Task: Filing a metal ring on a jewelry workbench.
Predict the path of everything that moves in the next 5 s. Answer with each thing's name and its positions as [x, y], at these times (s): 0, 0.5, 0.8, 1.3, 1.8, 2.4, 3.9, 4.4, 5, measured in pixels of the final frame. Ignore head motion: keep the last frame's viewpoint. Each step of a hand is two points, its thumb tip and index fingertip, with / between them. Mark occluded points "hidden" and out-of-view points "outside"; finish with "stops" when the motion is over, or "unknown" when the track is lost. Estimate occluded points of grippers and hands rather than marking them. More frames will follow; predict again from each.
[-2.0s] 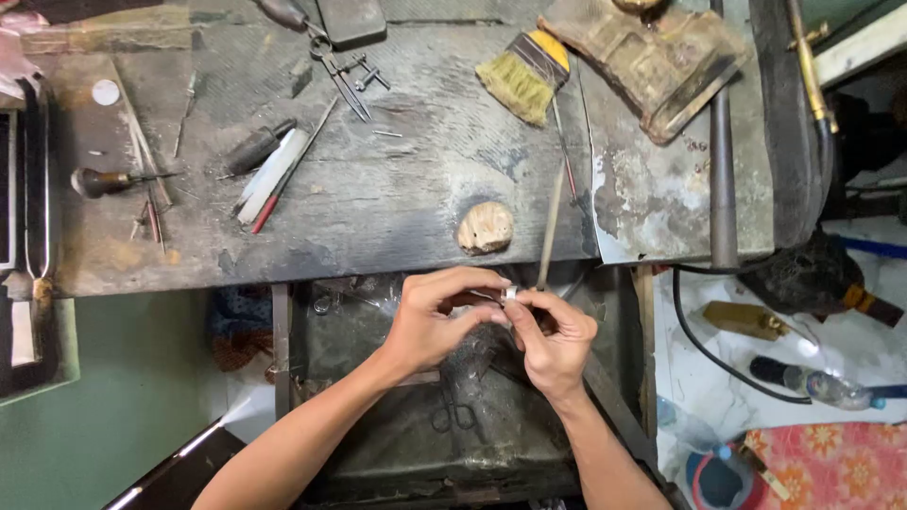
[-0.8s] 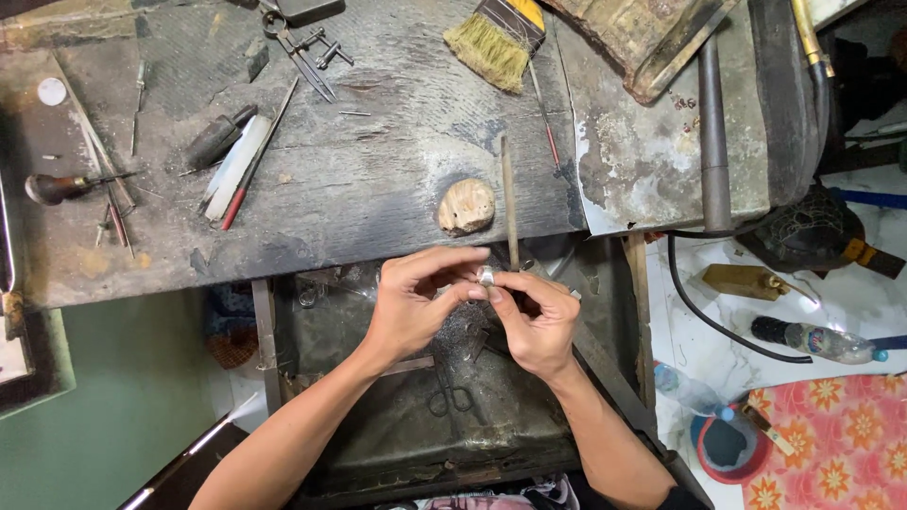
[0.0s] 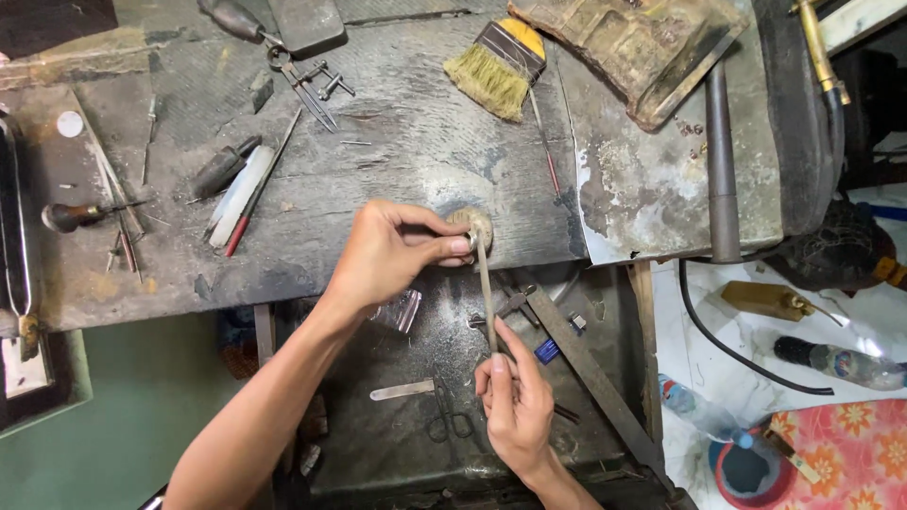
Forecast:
long flat metal file: [488, 297] [475, 240] [469, 234] [473, 227] [463, 214] [479, 283] [464, 212] [472, 260] [467, 240]
right hand: [489, 366]/[495, 324] [482, 309]/[484, 266] [483, 304]/[482, 260] [485, 301]/[490, 253] [487, 295]/[477, 234] [509, 357]/[495, 305] [491, 293]/[482, 241] [497, 326]/[485, 278] [491, 309]/[486, 263]

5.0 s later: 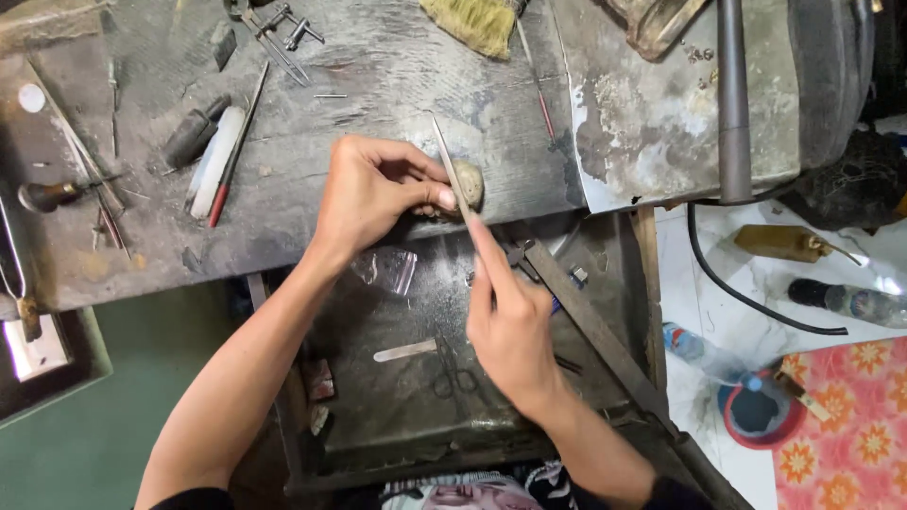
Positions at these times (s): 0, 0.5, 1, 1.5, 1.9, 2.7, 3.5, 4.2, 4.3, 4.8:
long flat metal file: [456, 187] [462, 167] [467, 218] [465, 229] [467, 218] [470, 222] [464, 227] [469, 249] [465, 224] [455, 179]
right hand: [486, 262]/[478, 211] [482, 248]/[481, 199] [474, 292]/[479, 248] [482, 300]/[476, 257] [478, 285]/[478, 242] [476, 290]/[478, 248] [462, 292]/[468, 248] [472, 313]/[476, 271] [471, 287]/[473, 245] [480, 256]/[472, 210]

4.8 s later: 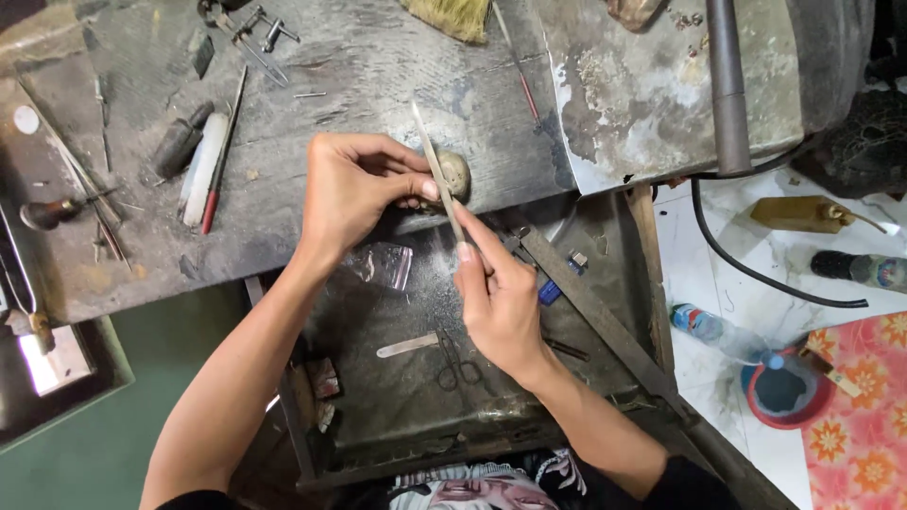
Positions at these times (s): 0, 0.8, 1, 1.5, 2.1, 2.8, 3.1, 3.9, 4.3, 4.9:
long flat metal file: [438, 174] [440, 189] [460, 249] [455, 220] [461, 210] [444, 192] [456, 227] [446, 204] [454, 220] [463, 251]
right hand: [469, 251]/[457, 206] [463, 267]/[456, 224] [461, 316]/[470, 272] [466, 284]/[463, 244] [473, 276]/[471, 233] [466, 267]/[461, 223] [469, 290]/[465, 251] [465, 277]/[460, 234] [470, 284]/[465, 244] [476, 311]/[472, 272]

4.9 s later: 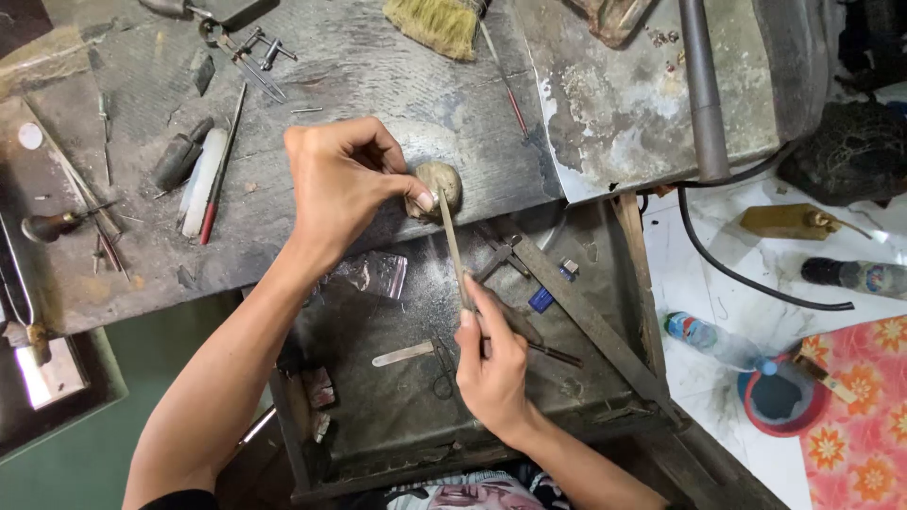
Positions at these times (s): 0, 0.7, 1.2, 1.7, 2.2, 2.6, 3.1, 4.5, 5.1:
long flat metal file: [455, 256] [451, 223] [454, 250] [448, 230] [437, 197] [436, 201] [452, 245] [444, 207] [448, 255]
left hand: [440, 196]/[404, 172] [443, 197]/[404, 175] [443, 196]/[400, 177] [448, 195]/[405, 176] [437, 184]/[402, 174] [433, 185]/[399, 177] [430, 180]/[396, 174] [433, 195]/[399, 178] [436, 194]/[394, 177]
right hand: [468, 316]/[464, 277] [469, 285]/[462, 247] [468, 318]/[468, 275] [463, 287]/[458, 249] [462, 274]/[461, 227] [462, 280]/[460, 229] [463, 318]/[468, 269] [462, 281]/[461, 235] [456, 327]/[462, 284]

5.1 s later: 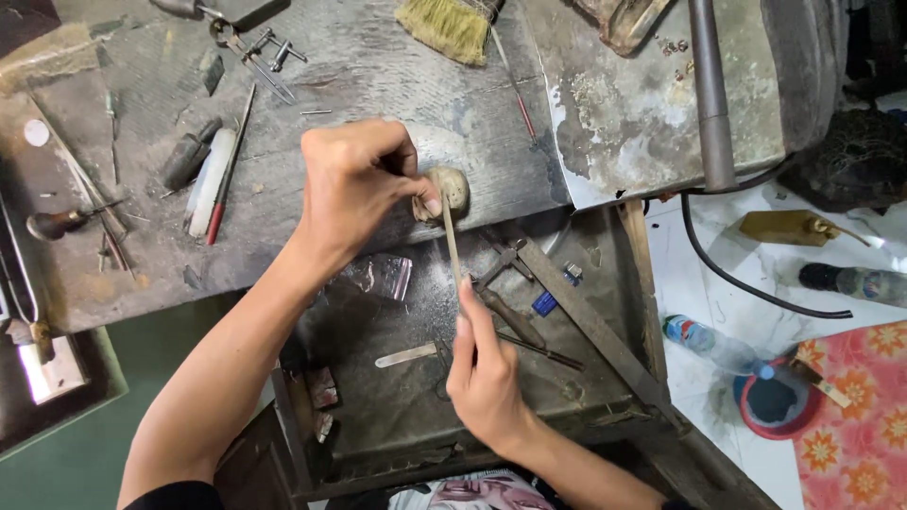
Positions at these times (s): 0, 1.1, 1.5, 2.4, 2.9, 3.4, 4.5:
long flat metal file: [453, 255] [454, 220] [478, 215] [476, 227] [465, 243] [455, 245] [444, 191]
left hand: [443, 194]/[402, 177] [454, 193]/[409, 177] [439, 211]/[439, 199] [436, 217]/[438, 187] [441, 212]/[445, 181] [442, 197]/[437, 186] [444, 209]/[416, 182]
right hand: [461, 327]/[467, 284] [478, 285]/[466, 238] [486, 298]/[493, 252] [482, 301]/[488, 257] [467, 316]/[474, 273] [452, 308]/[460, 265] [470, 264]/[458, 217]

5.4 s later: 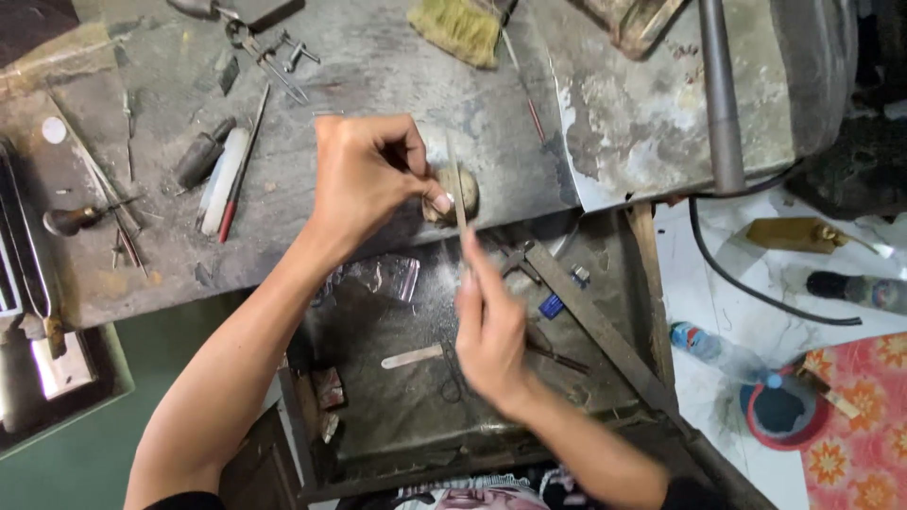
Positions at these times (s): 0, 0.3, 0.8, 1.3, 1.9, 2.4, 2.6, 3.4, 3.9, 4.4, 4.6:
small silver ring: [449, 198] [449, 194] [450, 190] [478, 254] [477, 257] [460, 241] [445, 232] [448, 196] stops
long flat metal file: [459, 205] [454, 174] [483, 148] [520, 205] [499, 224] [516, 209] [494, 191] [475, 242] [462, 201] [468, 238] [467, 212]
left hand: [460, 204]/[427, 176] [466, 200]/[429, 176] [460, 189]/[437, 163] [479, 259]/[471, 247] [487, 282]/[476, 240] [460, 248]/[453, 230] [443, 225]/[444, 219] [443, 213]/[443, 200] [446, 217]/[449, 197] [449, 207]/[449, 209] [451, 205]/[452, 209]
right hand: [471, 278]/[464, 233] [475, 249]/[465, 205] [502, 238]/[497, 179] [490, 262]/[496, 237] [482, 265]/[479, 261] [492, 264]/[493, 239] [501, 258]/[490, 225] [483, 315]/[485, 274] [480, 275]/[476, 237] [481, 304]/[471, 269] [485, 274]/[473, 239]

